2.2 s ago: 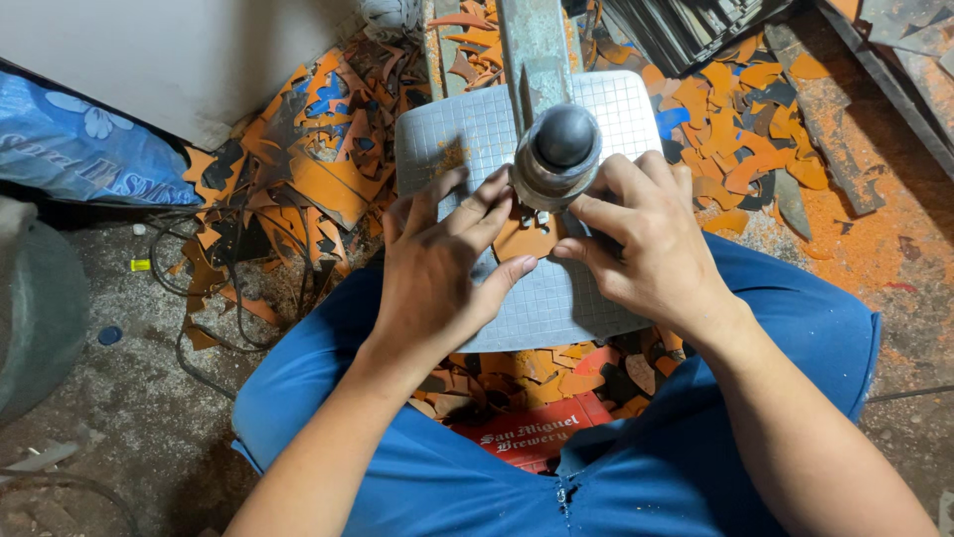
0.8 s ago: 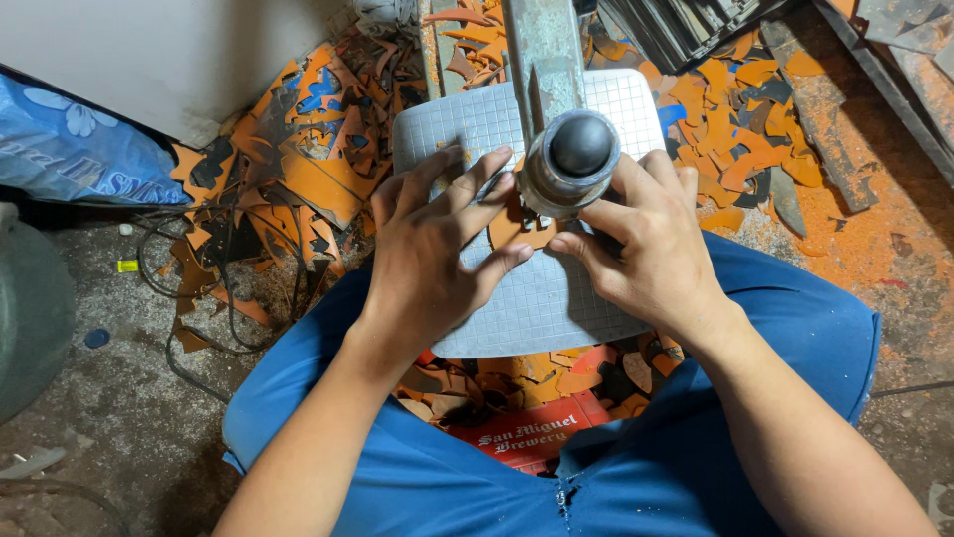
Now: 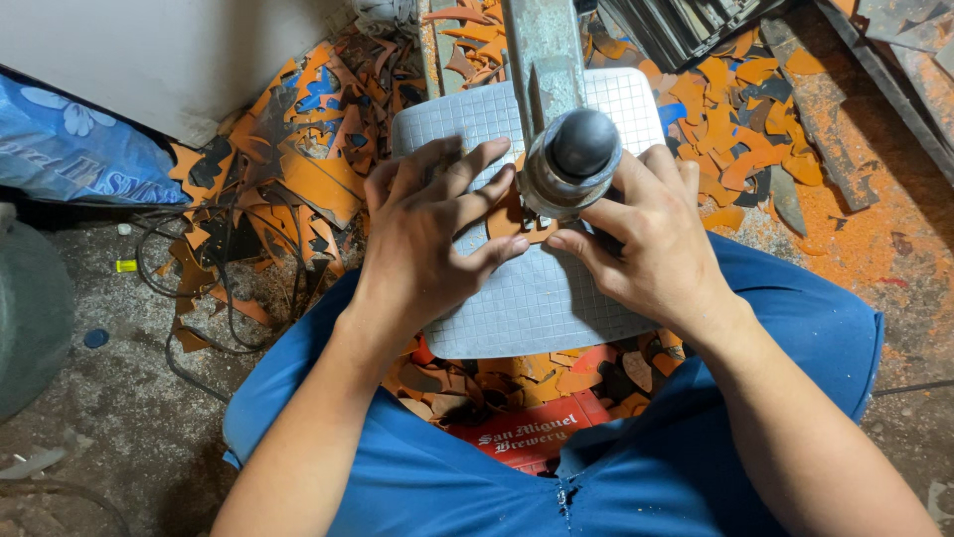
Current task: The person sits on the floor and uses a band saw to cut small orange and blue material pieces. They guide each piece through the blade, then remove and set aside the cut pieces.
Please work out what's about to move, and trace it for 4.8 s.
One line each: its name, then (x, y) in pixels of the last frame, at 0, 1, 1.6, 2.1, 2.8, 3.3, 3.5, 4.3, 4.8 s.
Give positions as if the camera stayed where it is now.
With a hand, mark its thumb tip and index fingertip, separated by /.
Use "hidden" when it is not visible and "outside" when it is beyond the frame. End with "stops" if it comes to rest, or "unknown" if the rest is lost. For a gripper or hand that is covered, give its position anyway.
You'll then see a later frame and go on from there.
curved orange plastic piece: (516, 218) (508, 206) (503, 195) (498, 189) (497, 183) (597, 104) (605, 101) (692, 67) hidden
left hand: (522, 251)/(507, 178) (514, 243)/(493, 189) (515, 237)/(496, 181) (510, 227)/(499, 171) (505, 214)/(497, 159) (429, 159)/(416, 121) (401, 152)/(391, 123) (397, 165)/(391, 146) (547, 461)/(525, 436)
right hand: (553, 248)/(560, 214) (554, 245)/(564, 216) (548, 237)/(564, 206) (568, 234)/(570, 212) (588, 215)/(576, 201) (638, 188)/(646, 125) (654, 188)/(645, 119) (675, 157)/(724, 75) (777, 164)/(769, 149)

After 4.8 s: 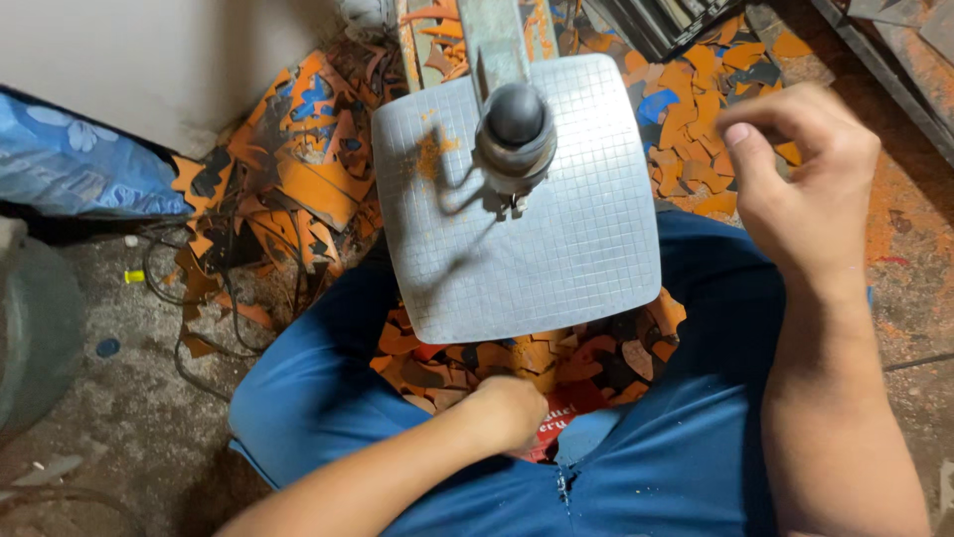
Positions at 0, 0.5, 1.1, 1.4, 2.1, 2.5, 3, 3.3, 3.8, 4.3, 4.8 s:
wide arc-shaped orange plastic piece: hidden hidden (585, 379) (572, 361) (555, 273) (561, 284) (542, 283) (543, 275) (532, 264) (525, 256) (524, 252)
left hand: (538, 444)/(517, 421) (530, 340)/(517, 325) (554, 388)/(558, 366) (536, 367)/(539, 334) (574, 357)/(565, 339) (511, 310)/(507, 313) (511, 328)/(532, 303) (499, 300)/(479, 264) (500, 293)/(484, 252) (518, 284)/(481, 237) (516, 279)/(484, 237)
right hand: (741, 140)/(734, 126) (659, 407)/(632, 401) (636, 350)/(602, 341) (612, 286)/(589, 279) (601, 285)/(596, 280) (614, 304)/(608, 293) (602, 314)/(598, 296) (595, 311)/(595, 289) (581, 299)/(564, 253) (571, 293)/(560, 246) (569, 286)/(566, 251)

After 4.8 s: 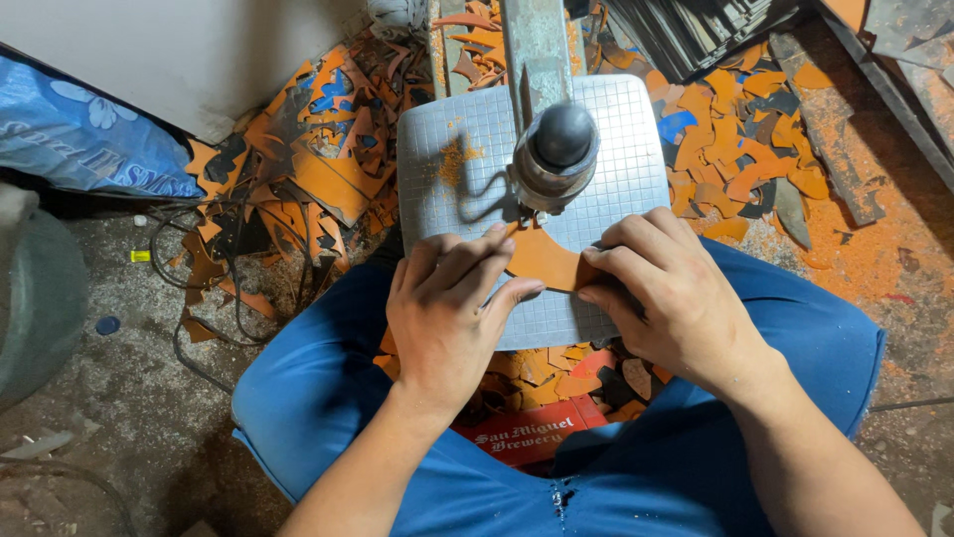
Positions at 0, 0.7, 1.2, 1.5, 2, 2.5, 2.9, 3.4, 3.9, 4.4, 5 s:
wide arc-shaped orange plastic piece: (547, 261) (546, 258) (543, 254) (542, 250) (541, 244) (536, 239) (533, 234) (529, 227) (525, 221) (521, 216) (519, 207)
left hand: (536, 288)/(508, 243) (532, 282)/(506, 237) (529, 274)/(508, 231) (529, 266)/(509, 228) (526, 261)/(504, 209) (515, 251)/(502, 196) (513, 245)/(495, 191) (514, 230)/(499, 180) (511, 228)/(497, 172) (510, 215)/(494, 170) (502, 208)/(498, 165)
right hand: (590, 298)/(590, 263) (583, 294)/(590, 265) (575, 290)/(583, 267) (572, 287)/(584, 262) (564, 282)/(579, 261) (553, 278)/(574, 258) (545, 271)/(568, 255) (538, 265)/(565, 251) (533, 260)/(560, 248) (529, 257)/(559, 244) (519, 252)/(555, 248)

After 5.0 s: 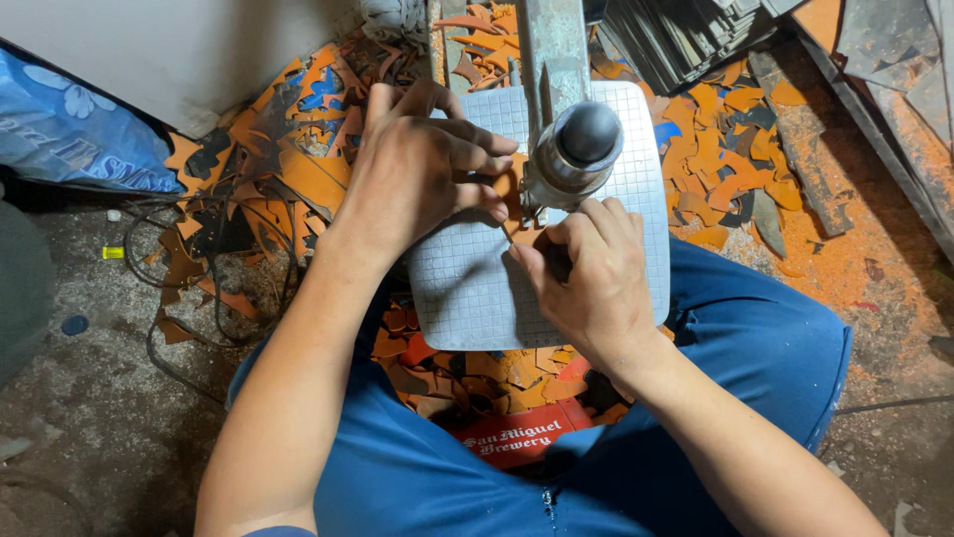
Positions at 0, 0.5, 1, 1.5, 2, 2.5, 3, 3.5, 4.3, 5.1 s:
wide arc-shaped orange plastic piece: (516, 209) (518, 216) (515, 208) (516, 204) (514, 198) (515, 194) (514, 190) (514, 188) (514, 179) (565, 130)
left hand: (499, 209)/(496, 167) (521, 256)/(487, 196) (541, 261)/(502, 200) (532, 255)/(501, 189) (526, 250)/(503, 180) (526, 246)/(503, 176) (523, 245)/(506, 179) (517, 244)/(508, 174) (514, 230)/(516, 177) (472, 129)/(462, 78)
right hand: (516, 253)/(552, 249) (612, 223)/(589, 181) (590, 218)/(572, 199) (593, 217)/(574, 201) (594, 220)/(602, 218) (593, 217)/(595, 214) (592, 217)/(593, 209) (591, 216)/(588, 201) (592, 219)/(592, 201) (610, 189)/(623, 178)

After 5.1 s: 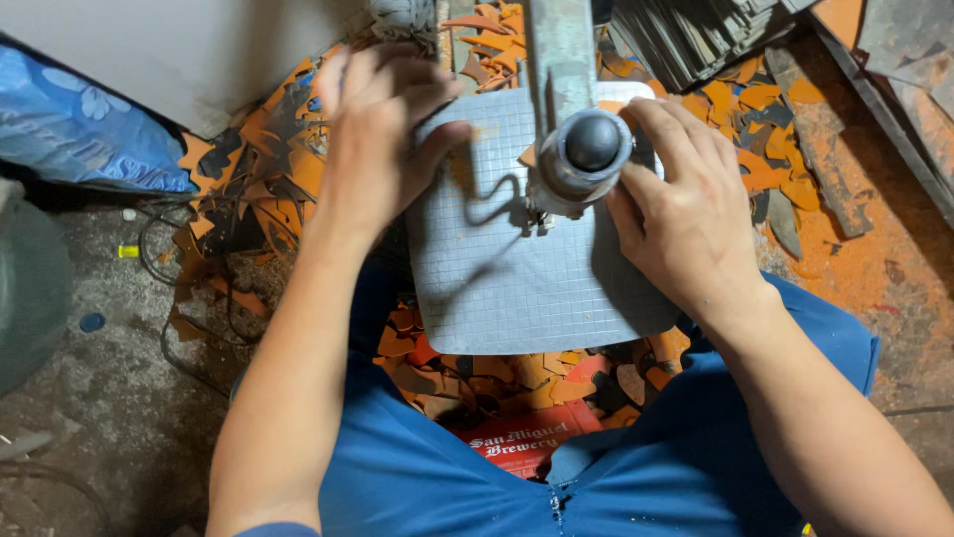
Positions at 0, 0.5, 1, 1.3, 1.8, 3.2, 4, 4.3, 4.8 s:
wide arc-shaped orange plastic piece: (569, 131) (640, 160) (640, 173) (731, 122) (769, 156) (596, 275) (596, 270) (596, 267) (591, 252)
left hand: (474, 130)/(463, 78) (380, 162)/(374, 128) (391, 159)/(379, 133) (394, 182)/(382, 144) (478, 340)/(489, 300) (581, 390)/(583, 296) (581, 379)/(586, 295) (594, 385)/(575, 282) (613, 371)/(588, 260)
right hand: (616, 191)/(630, 181) (647, 191)/(673, 138) (645, 200)/(670, 145) (735, 146)/(771, 116) (792, 180)/(800, 167) (620, 290)/(624, 252) (619, 327)/(613, 252) (616, 326)/(613, 251) (615, 289)/(613, 225)

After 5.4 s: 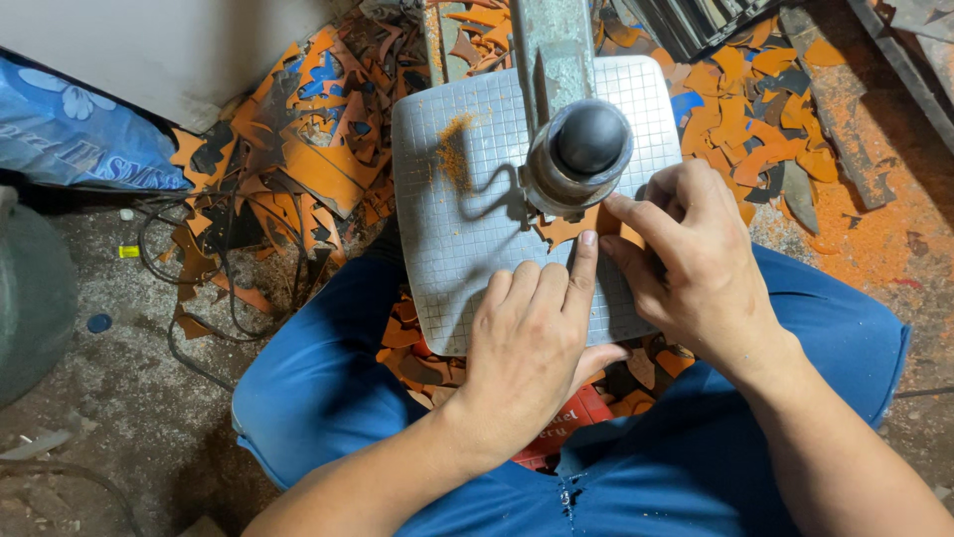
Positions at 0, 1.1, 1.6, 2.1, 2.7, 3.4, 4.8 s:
left hand: (620, 364)/(589, 232) (617, 358)/(586, 226) (616, 350)/(583, 226) (612, 348)/(586, 221) (605, 344)/(582, 222) (627, 515)/(616, 450) (590, 457)/(568, 428)
right hand: (608, 245)/(610, 202) (612, 236)/(616, 197) (609, 231)/(626, 194) (611, 226)/(631, 194) (612, 226)/(633, 191) (607, 223)/(634, 198) (600, 227)/(640, 210)

